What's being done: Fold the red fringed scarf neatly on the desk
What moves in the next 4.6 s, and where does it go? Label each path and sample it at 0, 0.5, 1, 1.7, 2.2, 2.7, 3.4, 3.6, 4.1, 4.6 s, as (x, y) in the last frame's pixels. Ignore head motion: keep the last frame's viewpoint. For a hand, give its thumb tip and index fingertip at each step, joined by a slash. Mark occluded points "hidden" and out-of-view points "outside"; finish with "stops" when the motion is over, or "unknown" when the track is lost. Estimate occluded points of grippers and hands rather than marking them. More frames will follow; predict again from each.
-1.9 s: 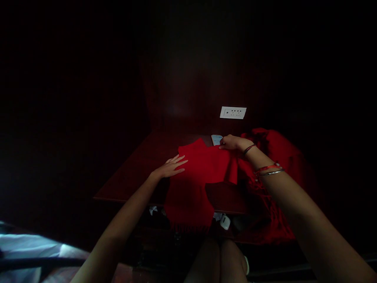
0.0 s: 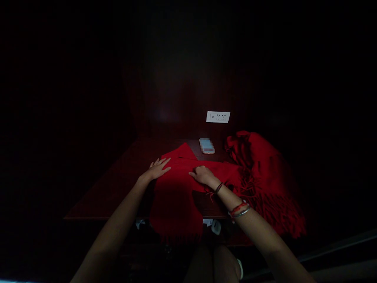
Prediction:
red fringed scarf: (180, 184) (184, 185) (184, 186) (188, 186) (220, 179) (258, 172) (194, 182) (196, 183) (195, 178) (194, 182)
right hand: (191, 172)/(195, 173) (189, 172)/(193, 165) (188, 170)/(193, 165) (189, 163)/(191, 158) unknown

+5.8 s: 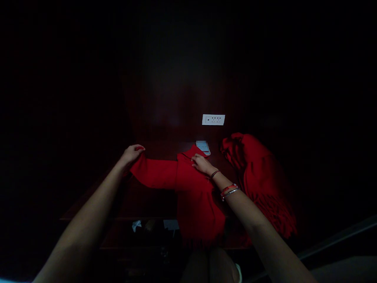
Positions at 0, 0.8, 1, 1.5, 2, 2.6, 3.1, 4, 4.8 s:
red fringed scarf: (191, 184) (192, 186) (193, 187) (194, 191) (197, 190) (203, 194) (206, 196) stops
left hand: (144, 149)/(145, 149) (182, 144)/(189, 137) (185, 147)/(192, 143) (188, 163)/(192, 164) (187, 163)/(188, 160) (194, 166)/(193, 154) (201, 181)/(198, 164) (194, 164)/(193, 157) (198, 172)/(199, 173)
right hand: (193, 164)/(192, 162) (195, 166)/(195, 166) (194, 166)/(195, 166) (194, 163)/(194, 163) (190, 156)/(190, 155) (203, 171)/(200, 170) (209, 187)/(209, 180) (201, 179)/(200, 178) (205, 187)/(202, 170)

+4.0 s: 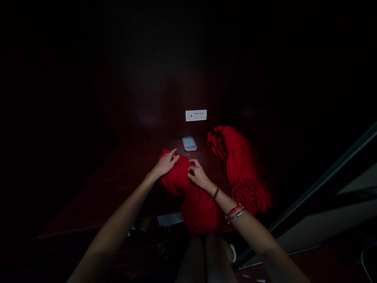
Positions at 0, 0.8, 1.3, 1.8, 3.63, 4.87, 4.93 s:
red fringed scarf: (191, 189) (192, 190) (194, 184) (195, 183) (197, 181) (182, 183) (183, 183)
left hand: (180, 160)/(178, 153) (184, 167)/(186, 167) (175, 166)/(174, 163) (188, 164)/(185, 165) (172, 157)/(169, 156) (155, 161)/(154, 157) (153, 165)/(151, 159)
right hand: (188, 173)/(187, 173) (192, 180)/(188, 164) (205, 180)/(202, 165) (205, 176)/(205, 166) (227, 190)/(227, 191) (191, 173)/(189, 169) (185, 170)/(184, 161)

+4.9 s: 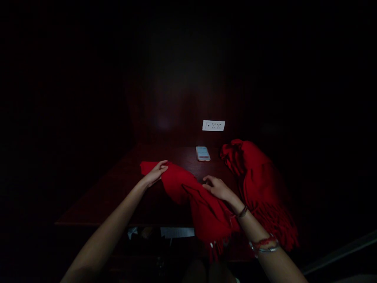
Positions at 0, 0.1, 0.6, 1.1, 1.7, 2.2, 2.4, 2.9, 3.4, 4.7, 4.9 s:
red fringed scarf: (193, 195) (194, 195) (191, 197) (193, 197) (192, 194) (199, 187) (195, 192) (198, 195) (197, 192) (193, 198) (193, 195)
left hand: (168, 167)/(167, 162) (166, 170)/(164, 164) (161, 167)/(164, 161) (172, 168)/(172, 168) (172, 168)/(170, 169) (173, 162)/(173, 156) (173, 166)/(173, 157) (193, 191)/(196, 180) (184, 191)/(187, 187) (189, 195)/(180, 171) (182, 197)/(178, 174)
right hand: (204, 186)/(202, 181) (199, 181)/(198, 172) (188, 186)/(185, 184) (187, 186)/(183, 180) (200, 184)/(196, 181) (212, 172)/(213, 167) (200, 194)/(196, 186) (200, 191)/(199, 183) (212, 152)/(211, 153) (197, 179)/(197, 178) (207, 162)/(208, 161)

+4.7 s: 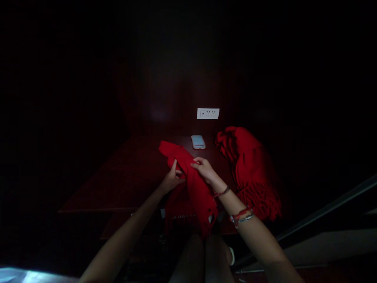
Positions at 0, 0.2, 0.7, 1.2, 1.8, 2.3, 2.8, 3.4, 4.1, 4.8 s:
red fringed scarf: (188, 182) (188, 180) (189, 179) (187, 183) (189, 180) (189, 183) (191, 180) (192, 179) (198, 163) (198, 176)
left hand: (185, 180)/(175, 159) (178, 183)/(173, 162) (180, 166)/(175, 152) (176, 177)/(177, 172) (170, 133)/(171, 128) (184, 165)/(180, 155) (187, 168)/(186, 161) (180, 161)/(178, 157) (208, 179)/(209, 176) (183, 158)/(185, 148)
right hand: (191, 164)/(192, 163) (201, 149)/(201, 148) (199, 151)/(200, 151) (194, 179)/(197, 169) (202, 166)/(200, 159) (195, 170)/(196, 157) (200, 173)/(199, 159) (201, 176)/(203, 159) (208, 143)/(206, 144) (207, 172)/(207, 160)

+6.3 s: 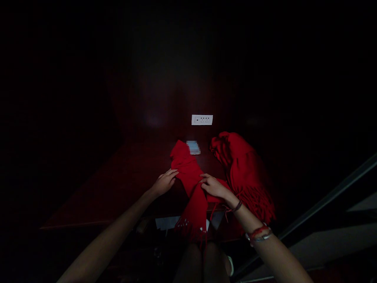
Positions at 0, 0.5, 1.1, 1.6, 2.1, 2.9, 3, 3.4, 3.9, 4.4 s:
red fringed scarf: (192, 184) (192, 179) (195, 175) (192, 184) (194, 184) (193, 181) (195, 184) (190, 183) stops
left hand: (175, 179)/(180, 173) (175, 176)/(179, 167) (190, 186)/(194, 180) (190, 174)/(188, 177) (188, 165)/(187, 167) (179, 166)/(177, 166) (182, 170)/(176, 169) (185, 178)/(182, 174) (183, 174)/(181, 169) (173, 182)/(172, 167)
right hand: (202, 184)/(199, 188) (210, 181)/(206, 168) (201, 155)/(195, 154) (198, 182)/(199, 174) (201, 175)/(201, 168) (203, 176)/(203, 165) (202, 183)/(203, 169) (194, 184)/(198, 167) (195, 172)/(200, 163) (202, 200)/(202, 180)

